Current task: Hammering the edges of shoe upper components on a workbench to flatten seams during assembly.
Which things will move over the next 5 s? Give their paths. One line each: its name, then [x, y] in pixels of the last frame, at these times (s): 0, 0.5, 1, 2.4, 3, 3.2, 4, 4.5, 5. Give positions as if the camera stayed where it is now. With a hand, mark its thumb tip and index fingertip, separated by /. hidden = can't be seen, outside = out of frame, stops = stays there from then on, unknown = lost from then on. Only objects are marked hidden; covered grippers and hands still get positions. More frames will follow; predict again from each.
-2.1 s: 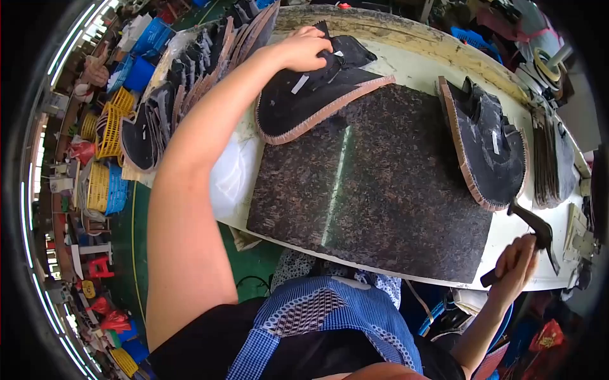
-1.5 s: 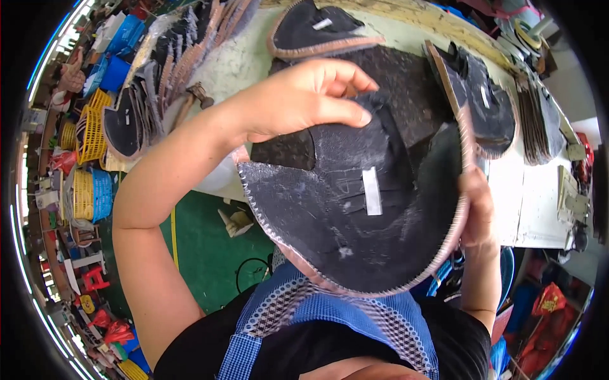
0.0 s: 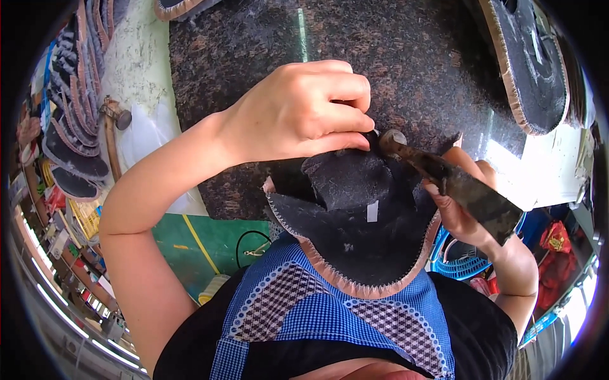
dark metal cobbler's hammer: [457, 185] [483, 187] [477, 228] [420, 236] [428, 224] [439, 226] [411, 238] [423, 226] [420, 228]
black shoe upper with pink trim: [362, 218] [364, 223] [358, 247] [348, 253] stops
left hand: [352, 140]/[362, 122] [357, 140]/[367, 121] [361, 183]/[384, 141] [350, 185]/[360, 177] [345, 191]/[353, 182] [341, 191]/[349, 185] [335, 198]/[342, 189] [335, 199]/[343, 191] [337, 189]/[346, 180]
right hand: [425, 190]/[430, 173] [449, 211]/[460, 187] [443, 238]/[461, 205] [403, 238]/[404, 226] [401, 233]/[405, 222] [402, 233]/[411, 219] [402, 235]/[415, 221] [402, 227]/[414, 216] [413, 227]/[415, 208]

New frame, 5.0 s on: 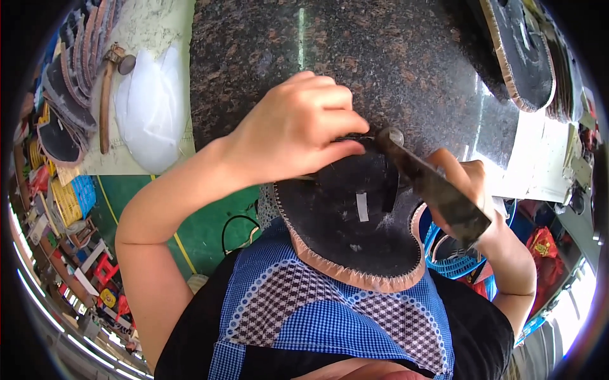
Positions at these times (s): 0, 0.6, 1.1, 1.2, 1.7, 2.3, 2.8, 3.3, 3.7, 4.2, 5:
dark metal cobbler's hammer: [433, 188] [449, 147] [444, 144] [410, 191] [408, 187] [420, 177] [427, 146] [433, 135] [560, 215] [538, 115] [552, 123]
black shoe upper with pink trim: [358, 217] [358, 217] [357, 218] [357, 219] [359, 218] [361, 219] [368, 218] [368, 214] [478, 188] [530, 65] [533, 69]
left hand: [348, 145]/[359, 133] [340, 150]/[347, 141] [324, 154]/[329, 144] [320, 160]/[327, 149] [319, 159]/[322, 146] [318, 161]/[318, 148] [321, 165]/[319, 156] [324, 164]/[316, 134] [501, 120]/[524, 66] unknown
right hand: [425, 189]/[428, 165] [429, 167]/[421, 152] [410, 170]/[412, 157] [407, 176]/[405, 164] [391, 185]/[404, 171] [383, 186]/[392, 169] [388, 179]/[394, 160] [411, 161]/[419, 162] [568, 214]/[554, 214] [547, 118]/[536, 122] [563, 148]/[532, 101]

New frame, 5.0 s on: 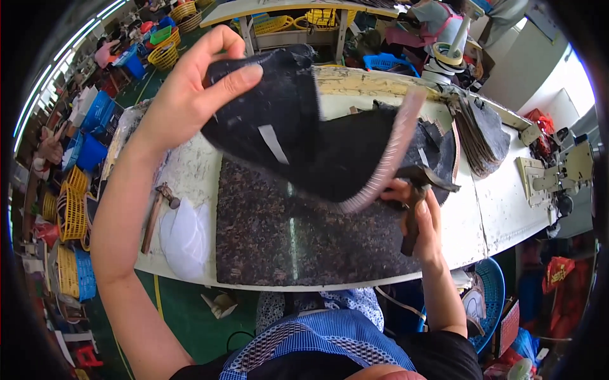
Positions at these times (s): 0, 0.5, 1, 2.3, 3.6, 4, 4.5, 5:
dark metal cobbler's hammer: [417, 193] [398, 270] [419, 270] [373, 259] [369, 237] [362, 253] [349, 265] [348, 274]
black shoe upper with pink trim: [295, 142] [322, 308] [326, 308] [326, 310] [330, 313] [329, 307] [328, 310] [326, 311]
left hand: [259, 82]/[238, 73] [305, 267]/[318, 238] [321, 254]/[323, 247] [309, 258]/[311, 251] [304, 265]/[304, 257] [303, 257]/[306, 246] [299, 261]/[301, 254] [297, 264]/[300, 256]
right hand: [425, 201]/[403, 190] [370, 293]/[375, 275] [402, 280]/[399, 271] [353, 274]/[356, 262] [350, 256]/[351, 247] [355, 265]/[350, 252] [343, 264]/[343, 253] [351, 273]/[342, 260]

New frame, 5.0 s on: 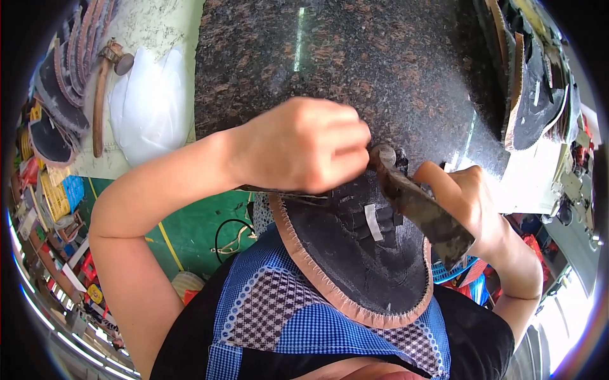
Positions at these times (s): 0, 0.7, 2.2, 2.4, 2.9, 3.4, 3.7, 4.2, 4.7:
dark metal cobbler's hammer: [421, 204] [444, 187] [420, 188] [421, 179] [401, 188] [553, 253] [546, 206] [545, 178] [522, 136]
black shoe upper with pink trim: [365, 236] [367, 240] [371, 240] [373, 238] [368, 244] [535, 217] [533, 100] [571, 147] [571, 147]
stack of black pink-trimmed shoe uppers: [71, 57] [71, 57] [71, 57] [71, 57] [71, 57] [71, 57] [71, 57] [71, 57] [84, 20]
left hand: [344, 163]/[354, 153] [330, 173]/[335, 161] [336, 173]/[331, 167] [334, 175]/[336, 168] [331, 173]/[322, 147] [538, 134]/[565, 98] [523, 57]/[531, 24] unknown
right hand: [424, 204]/[419, 179] [408, 193]/[415, 180] [393, 190]/[397, 184] [394, 189]/[399, 184] [392, 194]/[397, 179] [555, 251]/[544, 246] [547, 209]/[534, 213] [549, 171]/[536, 185] [523, 132]/[512, 155]

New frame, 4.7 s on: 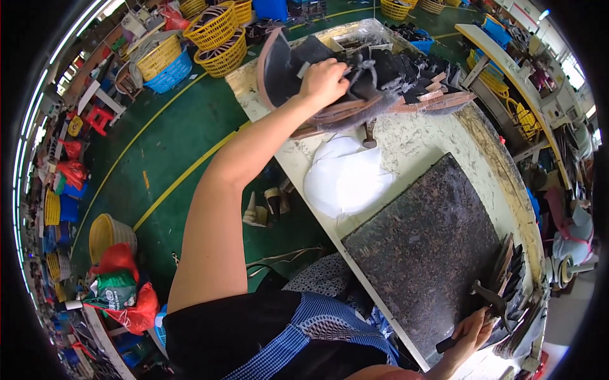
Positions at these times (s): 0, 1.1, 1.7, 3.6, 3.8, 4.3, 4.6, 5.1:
dark metal cobbler's hammer: [483, 312] [475, 287] hidden [453, 341] [444, 353] [423, 340] [444, 340] [436, 342]
black shoe upper with pink trim: [290, 74] [376, 173] [436, 305] [367, 338] stops
stack of black pink-trimmed shoe uppers: [385, 87] [395, 102] [382, 131] stops
left hand: [347, 83]/[344, 74] [373, 165]/[377, 154] [446, 278]/[461, 254] [421, 314]/[425, 310] [412, 312]/[423, 309] [417, 298]/[423, 297] [412, 295]/[418, 295] [409, 298]/[417, 296]
right hand: [485, 309]/[475, 320] [470, 289]/[467, 287] [499, 255]/[493, 255] [432, 334]/[440, 337] [433, 351]/[435, 343] [409, 342]/[420, 332] [422, 337]/[430, 327] [415, 338]/[422, 329]

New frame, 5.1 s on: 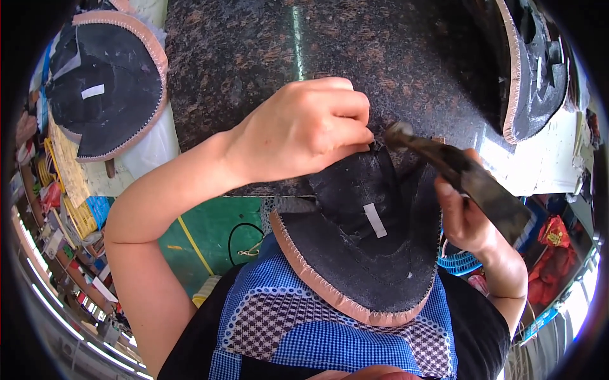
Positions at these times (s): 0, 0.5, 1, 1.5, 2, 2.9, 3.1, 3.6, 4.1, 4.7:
dark metal cobbler's hammer: [464, 174] [453, 170] [453, 163] [443, 198] [476, 148] [433, 159] [423, 176] [429, 173] [424, 179] [409, 200]
left hand: [353, 152]/[360, 140] [350, 152]/[356, 142] [348, 157]/[357, 144] [342, 170]/[354, 156] [343, 160]/[352, 146] [317, 165]/[320, 152] [321, 170]/[323, 155] [321, 170]/[319, 157] [323, 171]/[319, 163] [328, 175]/[326, 166]
right hand: [426, 189]/[426, 169] [431, 183]/[426, 166] [424, 180]/[429, 162] [430, 182]/[430, 163] [434, 159]/[425, 140] [399, 186]/[410, 169] [393, 185]/[403, 167] [395, 193]/[405, 177] [394, 184]/[387, 174] [379, 197]/[381, 186]

